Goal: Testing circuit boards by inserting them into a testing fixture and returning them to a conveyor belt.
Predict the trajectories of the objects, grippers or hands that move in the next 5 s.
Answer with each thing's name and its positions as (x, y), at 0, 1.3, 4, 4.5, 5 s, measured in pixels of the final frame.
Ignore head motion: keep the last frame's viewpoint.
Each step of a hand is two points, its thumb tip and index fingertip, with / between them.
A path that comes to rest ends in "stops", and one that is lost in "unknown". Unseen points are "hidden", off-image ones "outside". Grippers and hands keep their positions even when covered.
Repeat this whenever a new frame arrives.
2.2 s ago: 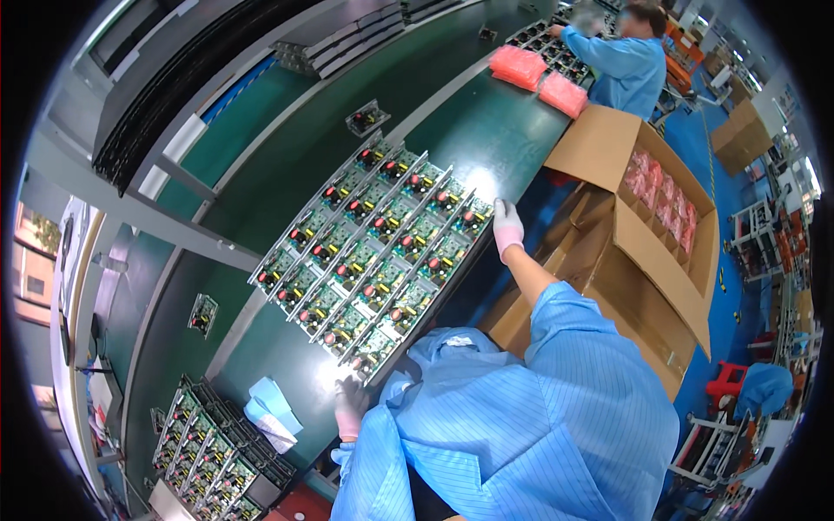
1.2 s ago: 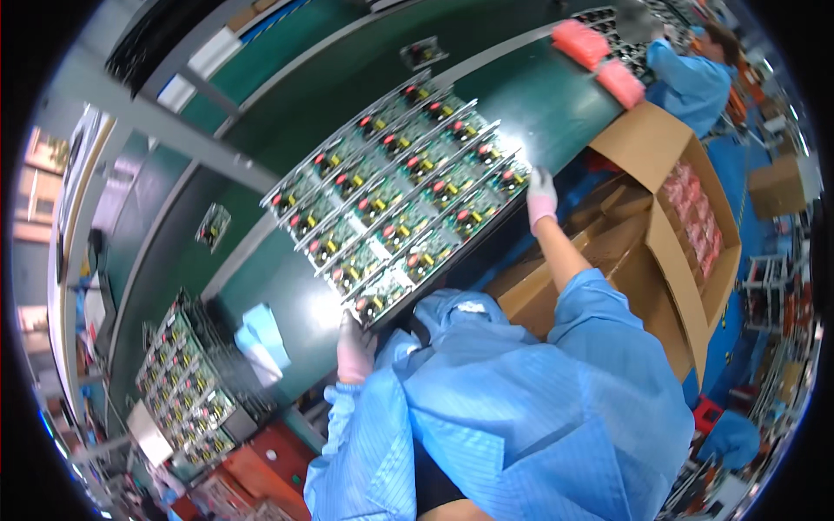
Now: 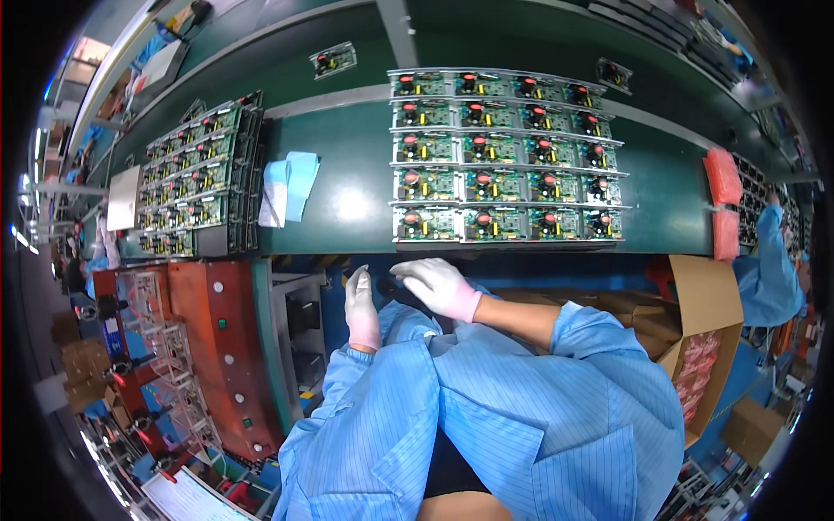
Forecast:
green circuit board: (208, 211) (201, 214) hidden hidden (161, 305)
left hand: (361, 271)/(364, 266) (258, 337)/(267, 327) unknown
right hand: (407, 281)/(398, 270) (230, 185)/(241, 170) unknown

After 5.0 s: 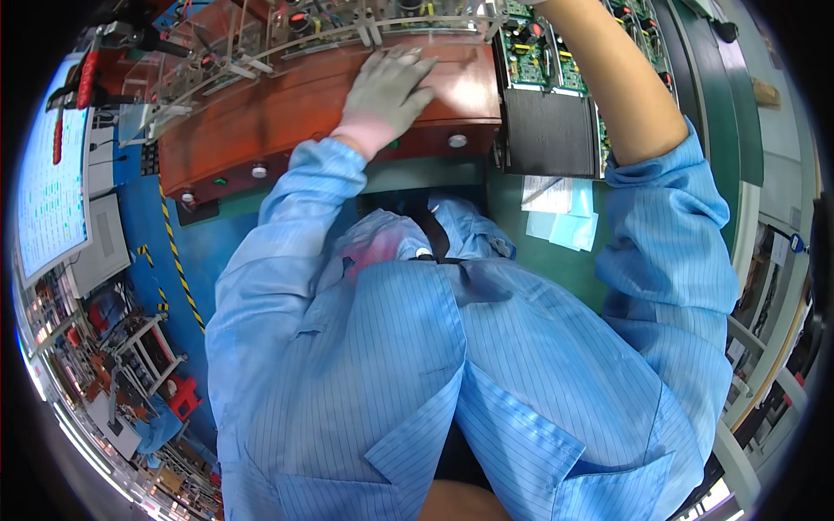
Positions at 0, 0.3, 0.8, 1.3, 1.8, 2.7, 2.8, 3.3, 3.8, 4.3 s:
green circuit board: (313, 22) (313, 22) (313, 22) (313, 22) (313, 22) (313, 22) (313, 22) (328, 71) (343, 81) (351, 82)
left hand: (425, 92)/(426, 58) (329, 141)/(320, 94) (409, 139)/(389, 79) (416, 136)/(392, 79) (379, 96)/(359, 57) (319, 127)/(316, 101) (300, 123)/(298, 101) (296, 99)/(293, 82) (291, 111)/(289, 72) (314, 96)/(342, 64)
right hand: outside outside (373, 86)/(347, 35) outside unknown

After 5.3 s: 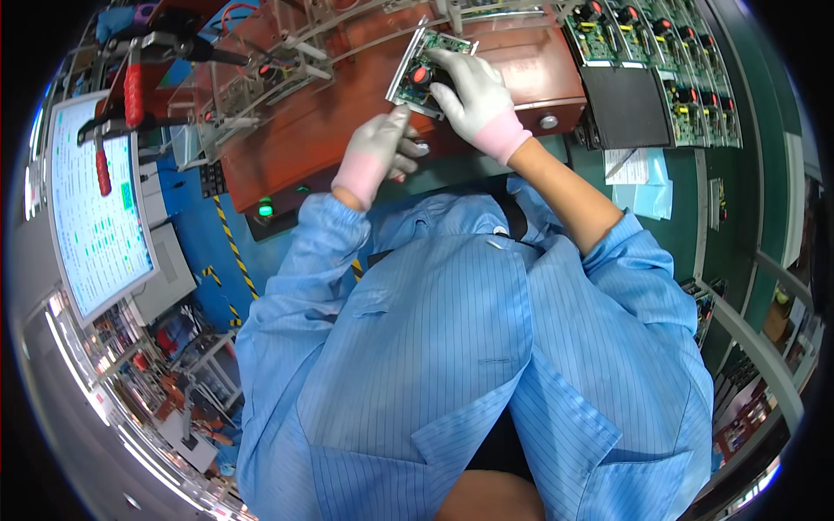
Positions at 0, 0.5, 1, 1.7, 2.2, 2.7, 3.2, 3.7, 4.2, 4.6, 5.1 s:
green circuit board: (430, 72) (430, 82) (431, 88) (446, 86) (637, 110) stops
green circuit board: (685, 113) (685, 113) (685, 113) (685, 113) (685, 113) (718, 108) (408, 88) (399, 48) (397, 54) (384, 28) hidden
left hand: (396, 109)/(396, 121) (401, 97)/(415, 124) (403, 102)/(412, 132) (412, 119)/(428, 130) (559, 150)/(561, 146) (516, 160)/(518, 147) (448, 144)/(430, 103) (448, 89)/(421, 53) (437, 70)/(415, 40) (431, 55)/(407, 28) (423, 59)/(401, 34)
right hand: (442, 87)/(436, 57) (439, 94)/(430, 68) (440, 95)/(429, 70) (430, 110)/(440, 80) (657, 103)/(672, 93) (729, 134)/(728, 129) (468, 75)/(459, 59) outside outside outside outside

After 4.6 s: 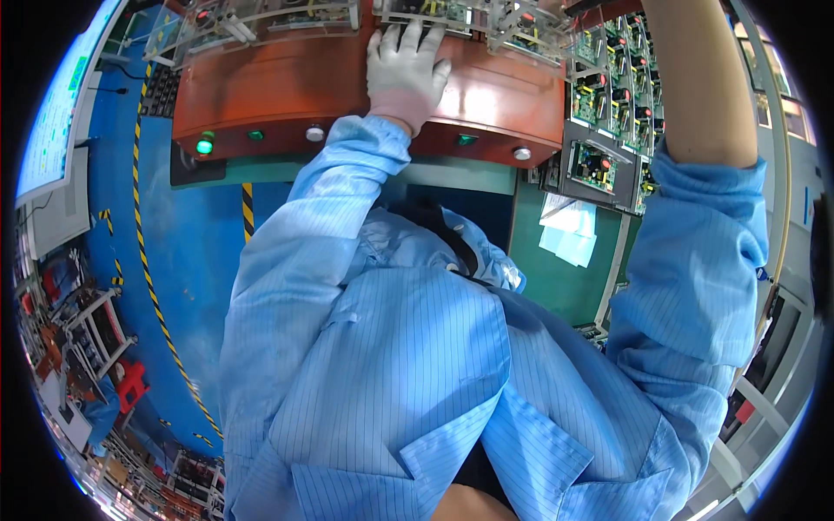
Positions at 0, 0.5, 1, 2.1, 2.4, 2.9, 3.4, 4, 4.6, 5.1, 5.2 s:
green circuit board: hidden hidden hidden hidden (208, 18) (208, 18) (213, 6) (314, 134) (561, 359) (574, 383) (578, 382)
left hand: (444, 56)/(438, 23) (432, 56)/(427, 25) (433, 55)/(431, 23) (392, 112)/(390, 71) (266, 137)/(270, 84) (272, 116)/(271, 74) (238, 17)/outside (292, 127)/(306, 93) (452, 209)/(476, 199) (495, 229)/(512, 221) (495, 227)/(509, 216)
right hand: (543, 3)/outside (527, 10)/outside (520, 0)/outside outside outside unknown

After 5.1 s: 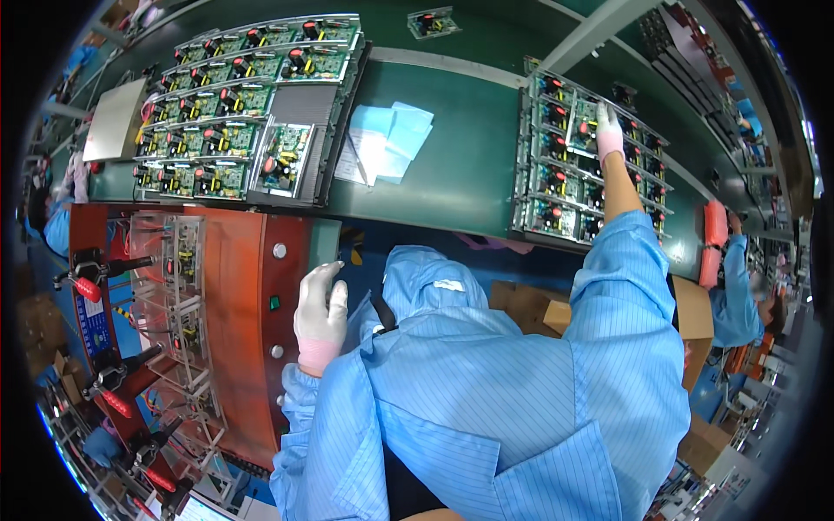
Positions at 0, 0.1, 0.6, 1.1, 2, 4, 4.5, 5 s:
green circuit board: (283, 158) (283, 158) (283, 158) (279, 178) (234, 438) hidden hidden hidden
left hand: (340, 290)/(336, 267) (340, 288)/(334, 266) (339, 291)/(332, 275) (324, 359)/(314, 346) (265, 436)/(252, 442) (235, 427)/(222, 425) (239, 440)/(225, 436) (240, 437)/(225, 434)
right hand: (604, 107)/(606, 109) (602, 102)/(603, 102) (393, 98)/(386, 92) (271, 185)/(267, 155) (243, 452)/(228, 440) unknown

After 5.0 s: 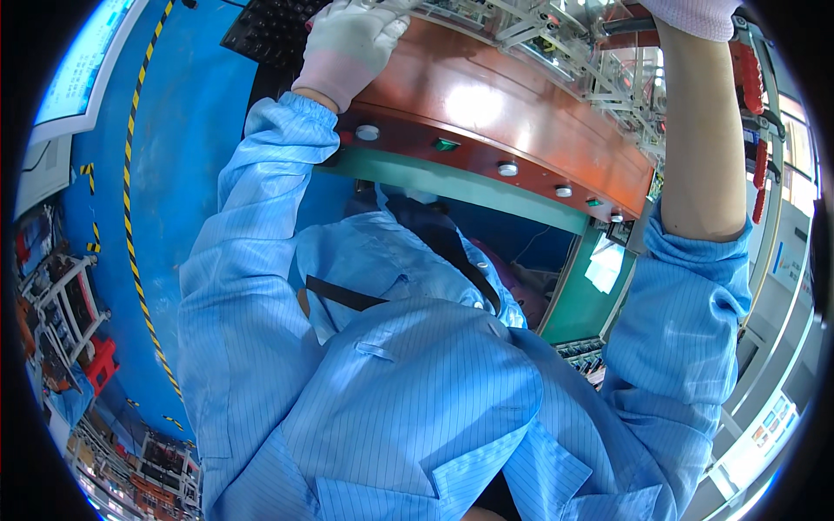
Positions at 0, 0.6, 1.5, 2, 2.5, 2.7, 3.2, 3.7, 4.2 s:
left hand: (402, 23)/outside (389, 50)/(383, 31) (385, 42)/(377, 31) (389, 39)/(379, 24) (386, 43)/(378, 31) (383, 48)/(379, 31) (367, 55)/(369, 35) (351, 56)/(360, 33) (484, 124)/(501, 103)

